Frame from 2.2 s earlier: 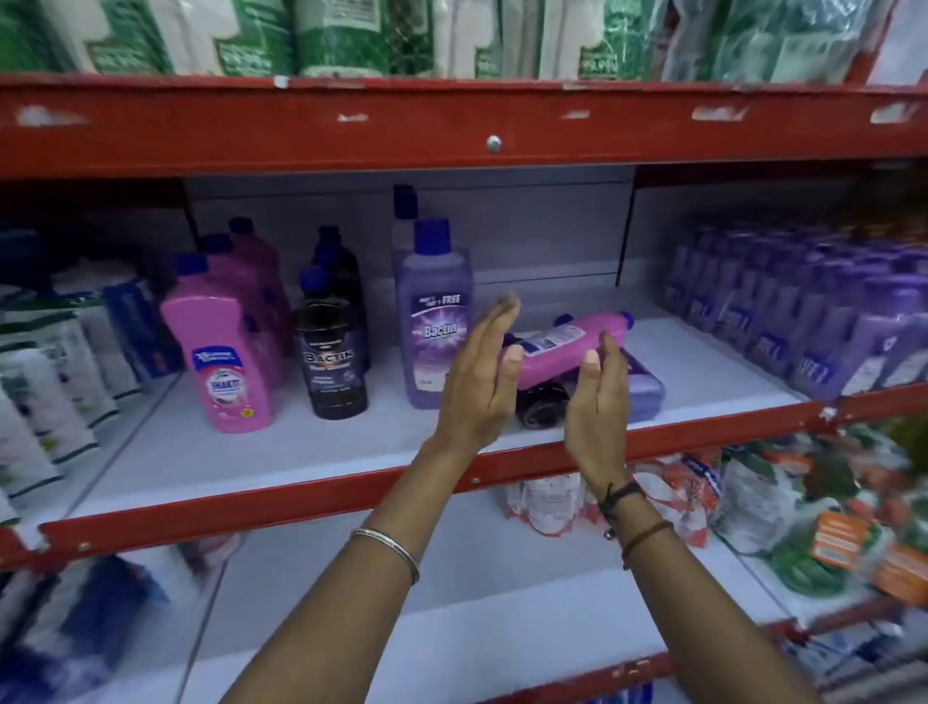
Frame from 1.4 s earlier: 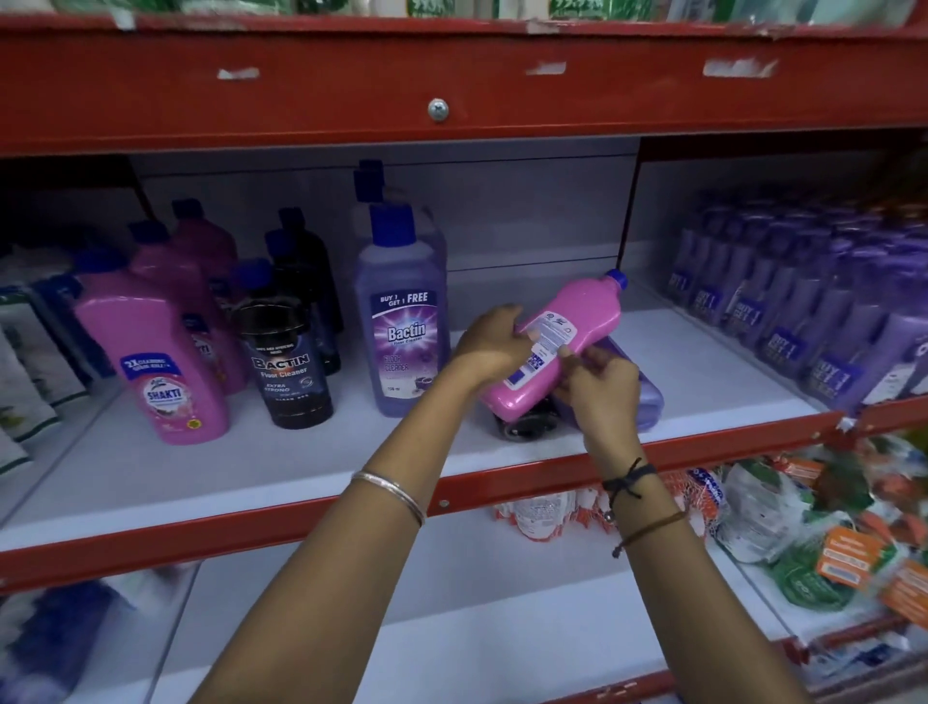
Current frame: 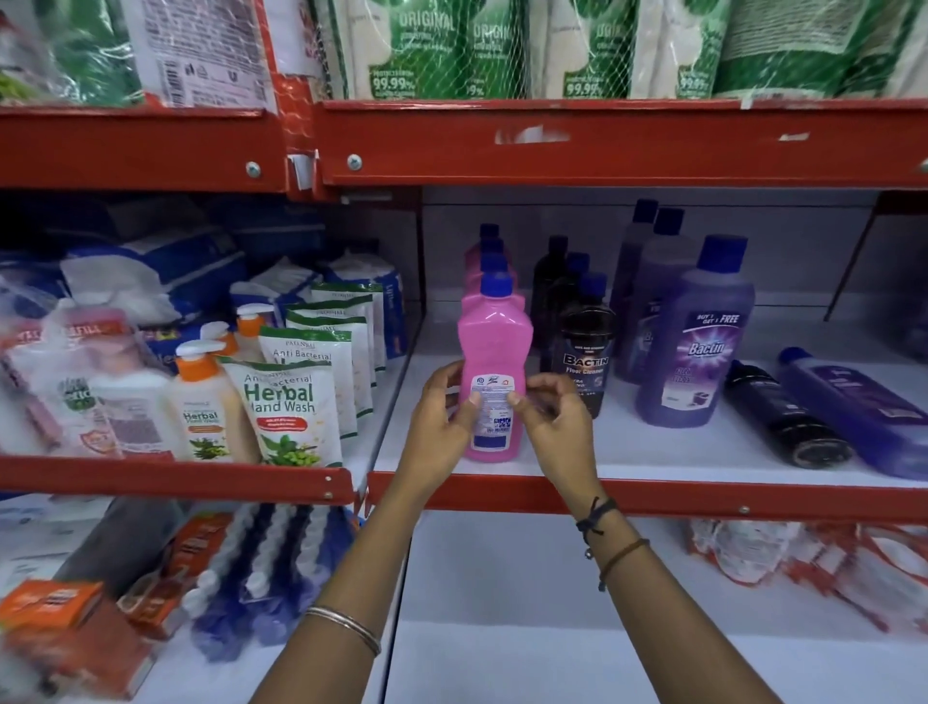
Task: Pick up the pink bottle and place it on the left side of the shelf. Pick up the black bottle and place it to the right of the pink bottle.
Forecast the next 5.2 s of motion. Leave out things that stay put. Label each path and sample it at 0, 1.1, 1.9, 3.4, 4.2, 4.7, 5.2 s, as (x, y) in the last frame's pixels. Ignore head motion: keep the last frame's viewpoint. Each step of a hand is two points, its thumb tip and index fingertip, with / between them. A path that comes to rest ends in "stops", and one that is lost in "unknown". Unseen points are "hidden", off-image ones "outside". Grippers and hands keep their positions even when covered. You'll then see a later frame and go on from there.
black bottle with blue cap: (780, 414) (780, 414) (782, 413) (602, 388) stops
left hand: (477, 391)/(470, 362) (489, 417)/(462, 374) (789, 414)/(770, 391) (598, 433)/(594, 367) (602, 424)/(570, 375) (612, 438)/(583, 370) (582, 447)/(571, 382)
right hand: (508, 396)/(526, 384) (520, 393)/(517, 380) (826, 394)/(812, 393) (624, 408)/(635, 377) (635, 398)/(618, 390) (631, 400)/(625, 392) (636, 394)/(625, 386)

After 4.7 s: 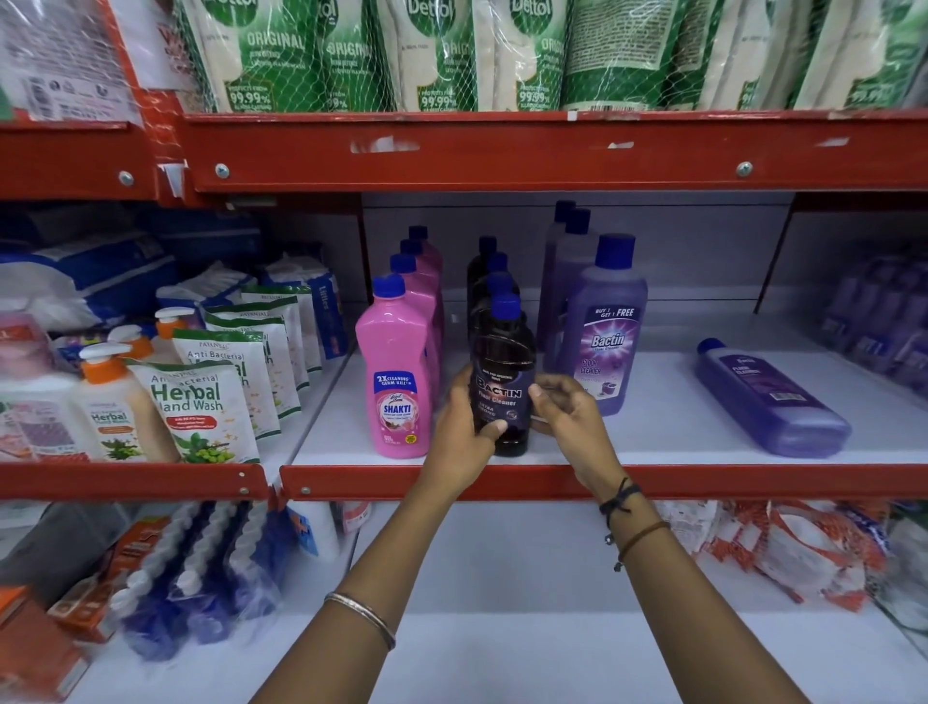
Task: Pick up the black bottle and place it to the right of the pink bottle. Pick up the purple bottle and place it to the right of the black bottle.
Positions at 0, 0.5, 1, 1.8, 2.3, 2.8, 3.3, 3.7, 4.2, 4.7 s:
purple bottle with blue cap: (771, 398) (771, 398) (771, 398) (756, 389) (711, 355) (616, 361) (625, 368) (617, 361) (630, 357) (639, 363)
left hand: (510, 427)/(485, 364) (484, 436)/(473, 375) (651, 397)/(649, 363) (773, 386)/(741, 381) (722, 391)/(689, 344) (618, 405)/(586, 359) (611, 422)/(598, 375) (655, 429)/(588, 361) (637, 382)/(592, 343) (649, 405)/(598, 360)
right hand: (531, 390)/(528, 383) (534, 385)/(522, 378) (702, 378)/(698, 370) (785, 392)/(778, 394) (733, 395)/(738, 359) (637, 404)/(654, 372) (659, 389)/(635, 378) (662, 379)/(643, 379) (705, 369)/(662, 363) (719, 389)/(673, 375)

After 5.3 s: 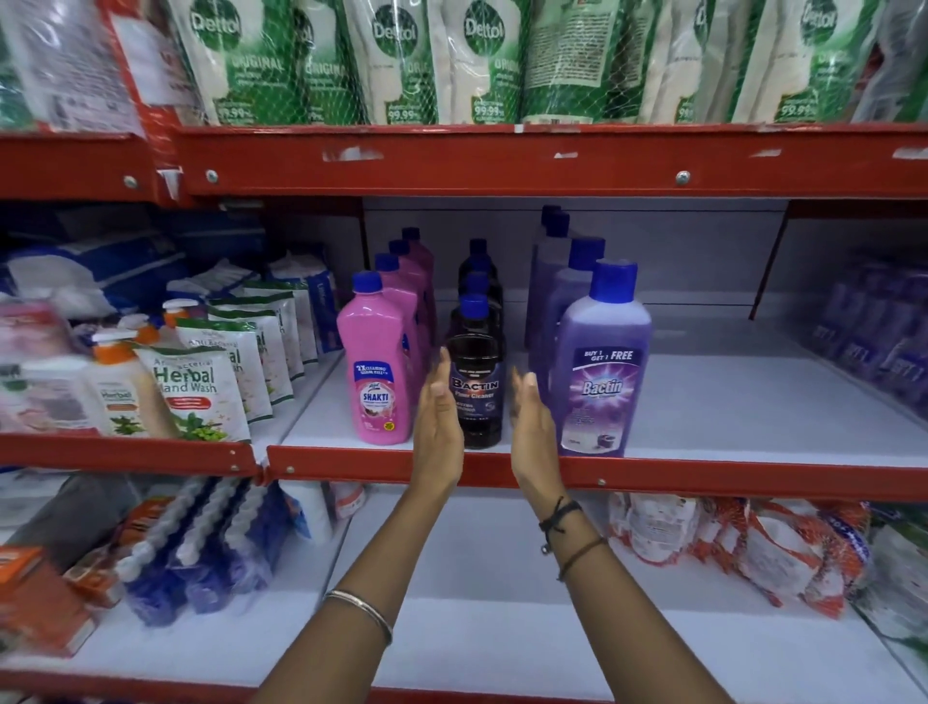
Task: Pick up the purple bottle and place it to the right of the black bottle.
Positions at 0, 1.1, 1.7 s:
left hand: (446, 379)/(444, 347) (311, 372)/(331, 341) (305, 390)/(324, 348)
right hand: (525, 375)/(503, 357) (397, 392)/(409, 360) (405, 383)/(392, 365)

